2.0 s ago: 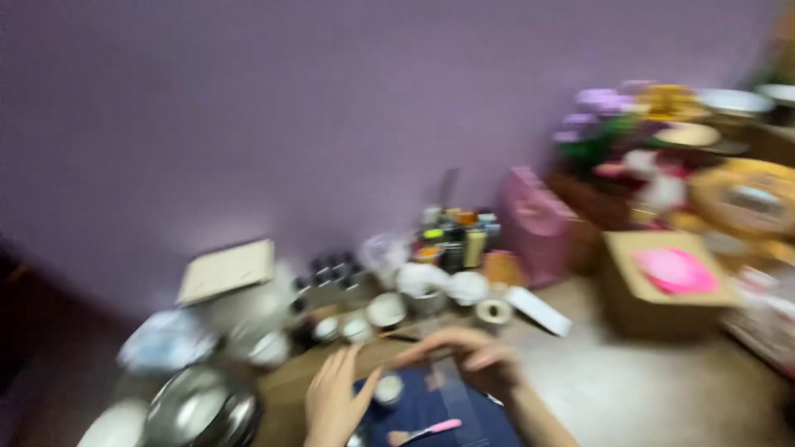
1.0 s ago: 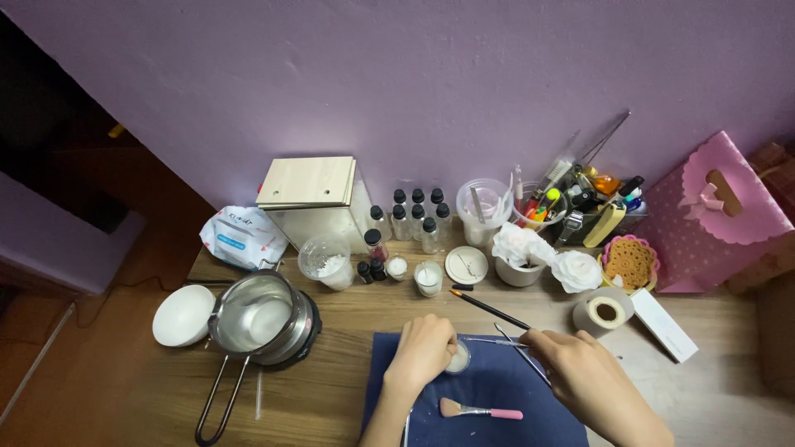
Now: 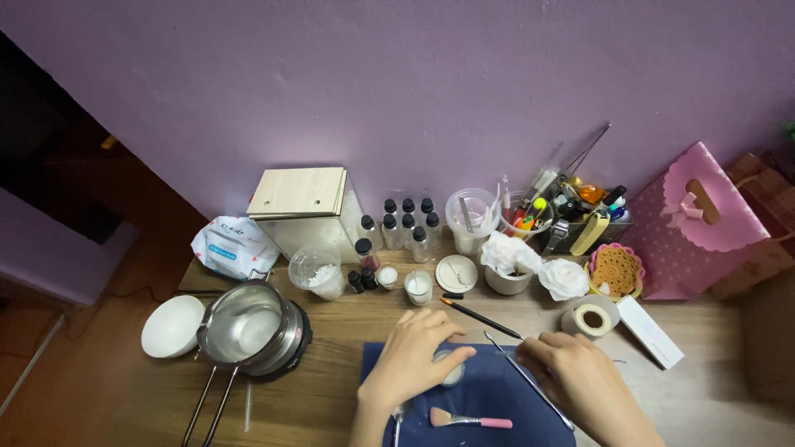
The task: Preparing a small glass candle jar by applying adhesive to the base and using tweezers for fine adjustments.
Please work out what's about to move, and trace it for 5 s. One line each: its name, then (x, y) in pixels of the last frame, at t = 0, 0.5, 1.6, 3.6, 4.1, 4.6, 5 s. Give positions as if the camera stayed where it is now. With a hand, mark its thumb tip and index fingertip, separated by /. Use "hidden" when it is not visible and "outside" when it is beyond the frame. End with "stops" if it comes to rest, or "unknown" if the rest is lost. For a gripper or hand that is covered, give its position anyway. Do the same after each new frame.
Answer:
small glass candle jar: (450, 368) (450, 368) (450, 368) (450, 368) (456, 378) (463, 389) (456, 372)
thin metal tweezer-like tool: (547, 359) (517, 358) (525, 356) (497, 355) (517, 356) (539, 357) (559, 358)
left hand: (473, 351)/(462, 340) (452, 321)/(445, 334) (461, 330)/(468, 343) unknown
right hand: (520, 363)/(528, 364) (512, 365)/(522, 367) (509, 357)/(523, 360) (510, 380)/(504, 363) unknown

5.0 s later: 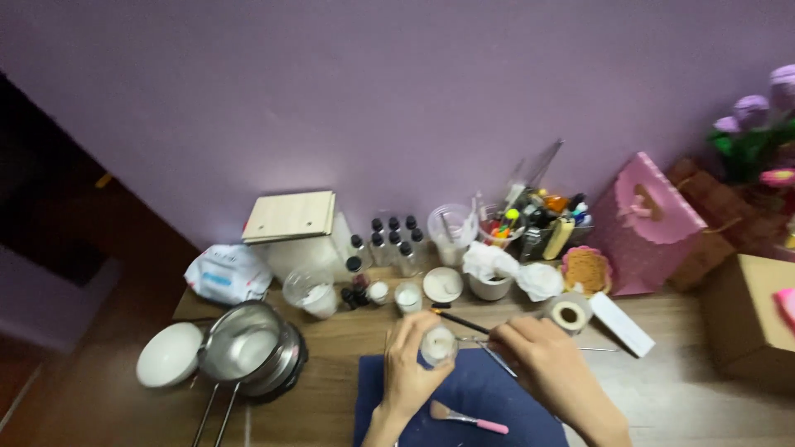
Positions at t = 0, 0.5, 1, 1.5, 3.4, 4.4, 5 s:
small glass candle jar: (437, 346) (432, 327) (396, 276) (377, 187) (406, 340) (403, 275) (407, 284)
thin metal tweezer-like tool: (534, 345) (547, 373) (491, 411) hidden (428, 441) hidden outside
left hand: (448, 359)/(440, 325) (452, 357)/(444, 332) (416, 292)/(398, 268) (403, 180)/(384, 172) (442, 339)/(423, 310) (424, 280)/(407, 262) (439, 286)/(419, 272)
right hand: (487, 350)/(494, 347) (485, 360)/(493, 357) (468, 412)/(473, 399) outside (424, 417)/(428, 417) unknown

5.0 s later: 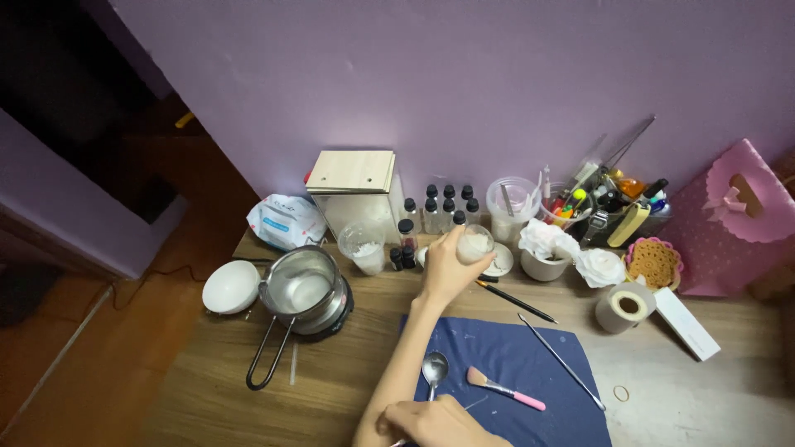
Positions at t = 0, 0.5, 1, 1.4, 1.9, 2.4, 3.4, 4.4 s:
small glass candle jar: (473, 245) (477, 310) (472, 338) (470, 329) (471, 343) (467, 339) (431, 312) (470, 354)
thin metal tweezer-like tool: (441, 423) (494, 399) (584, 362) (579, 365) (577, 378) (573, 377) (524, 402) (561, 385)
pink-handled brush: (506, 390) (506, 390) (506, 390) (506, 390) (506, 390) (506, 390) (499, 392) (586, 337)
left hand: (493, 257)/(473, 241) (503, 314)/(487, 292) (484, 348)/(480, 319) (485, 334)/(473, 311) (477, 352)/(481, 320) (486, 344)/(473, 326) (459, 310)/(444, 299) (493, 361)/(486, 328)
right hand: outside (448, 416)/(445, 400) (522, 347)/(528, 356) (527, 358)/(518, 348) (528, 360)/(515, 353) (513, 348)/(508, 356) (493, 415)/(502, 396) (542, 380)/(536, 370)

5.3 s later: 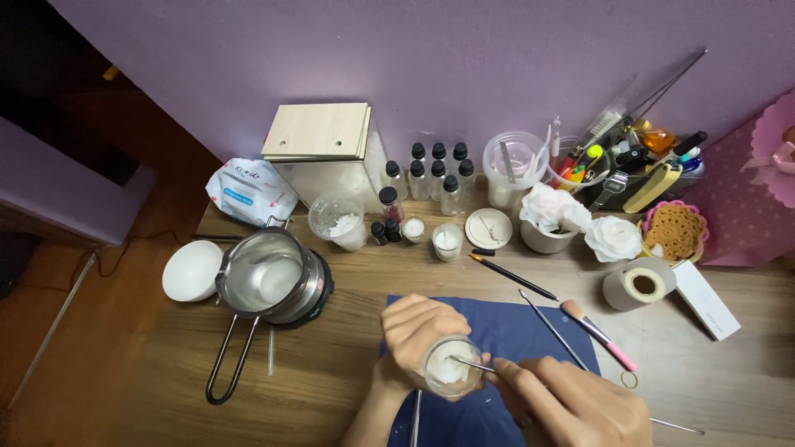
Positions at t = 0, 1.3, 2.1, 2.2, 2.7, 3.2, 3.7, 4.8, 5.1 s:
small glass candle jar: (451, 366) (465, 363) (495, 362) (496, 361) (464, 330) (464, 348) (462, 362) (462, 326) (462, 322)
thin metal tweezer-like tool: (571, 395) (579, 396) (622, 379) (627, 388) (623, 385) (603, 403) (577, 410) (577, 365) (567, 351)
left hand: (490, 357)/(464, 335) (492, 354)/(477, 330) (513, 365)/(504, 335) (517, 373)/(510, 342) (492, 342)/(481, 315) (501, 381)/(474, 315) (504, 364)/(476, 329) (503, 361)/(489, 318) (499, 347)/(484, 307)
right hand: (502, 360)/(506, 365) (508, 362)/(512, 359) (558, 360)/(532, 363) (553, 361)/(545, 375) (541, 373)/(543, 358) (536, 367)/(539, 361) (538, 372)/(517, 357) (526, 361)/(504, 345) (534, 349)/(502, 335)

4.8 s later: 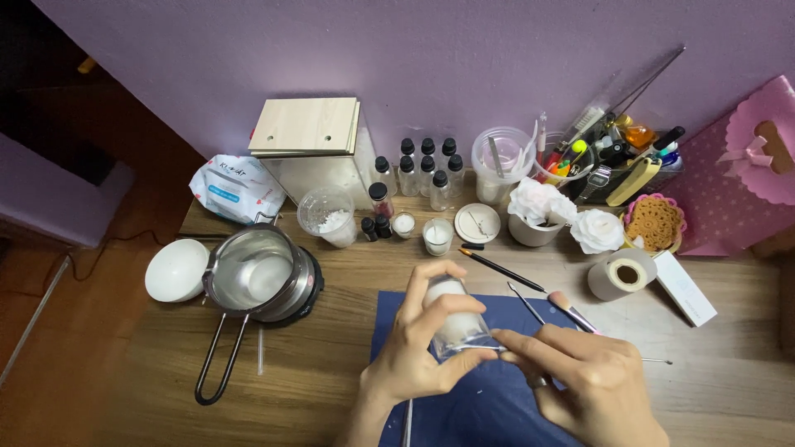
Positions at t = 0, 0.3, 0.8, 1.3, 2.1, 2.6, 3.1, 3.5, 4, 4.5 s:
small glass candle jar: (455, 319) (454, 314) (455, 313) (455, 308) (444, 312) (440, 336) (437, 355) (436, 351) (437, 347) (467, 344)
thin metal tweezer-like tool: (565, 354) (555, 341) (553, 338) (549, 331) (550, 369) (557, 367) (537, 366) (531, 365) (534, 362) (582, 369)
left hand: (495, 352)/(480, 310) (490, 338)/(475, 300) (483, 327)/(470, 292) (484, 310)/(463, 278) (490, 347)/(441, 293) (471, 372)/(458, 312) (460, 357)/(451, 332) (456, 347)/(450, 331) (458, 343)/(453, 328) (511, 376)/(482, 324)
right hand: (516, 352)/(495, 336) (523, 340)/(492, 327) (520, 326)/(491, 317) (508, 314)/(490, 308) (512, 344)/(489, 315) (512, 361)/(498, 347) (492, 359)/(481, 345) (492, 361)/(482, 343) (491, 361)/(481, 344) (534, 356)/(533, 354)

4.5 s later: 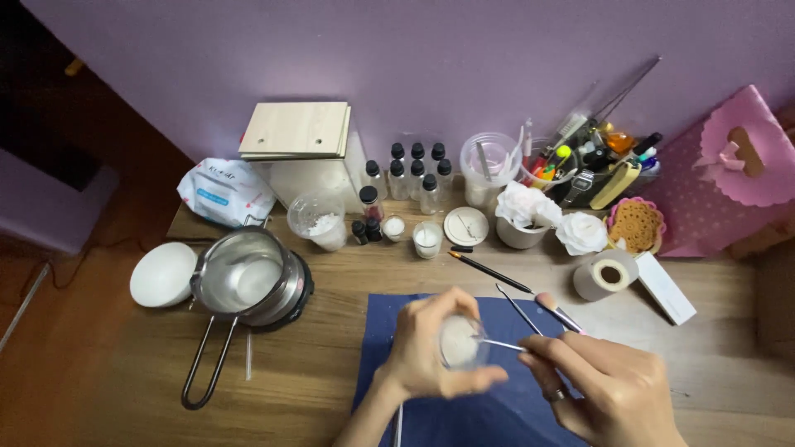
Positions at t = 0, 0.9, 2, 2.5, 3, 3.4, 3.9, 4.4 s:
small glass candle jar: (460, 341) (420, 318) (360, 237) (421, 242) (430, 359) (462, 390) (504, 431) outside
thin metal tweezer-like tool: (571, 364) (583, 340) (417, 402) (437, 392) (517, 393) (554, 234) (524, 233) (551, 235)
left hand: (503, 372)/(474, 322) (453, 333)/(445, 304) (346, 209)/(371, 210) (416, 207)/(432, 220) (460, 373)/(448, 351) outside outside outside
right hand: (526, 353)/(524, 350) (491, 369)/(523, 376) outside (394, 425)/(408, 430) outside/(471, 383) (499, 211)/(511, 216) (472, 220)/(482, 220) (511, 230)/(510, 236)

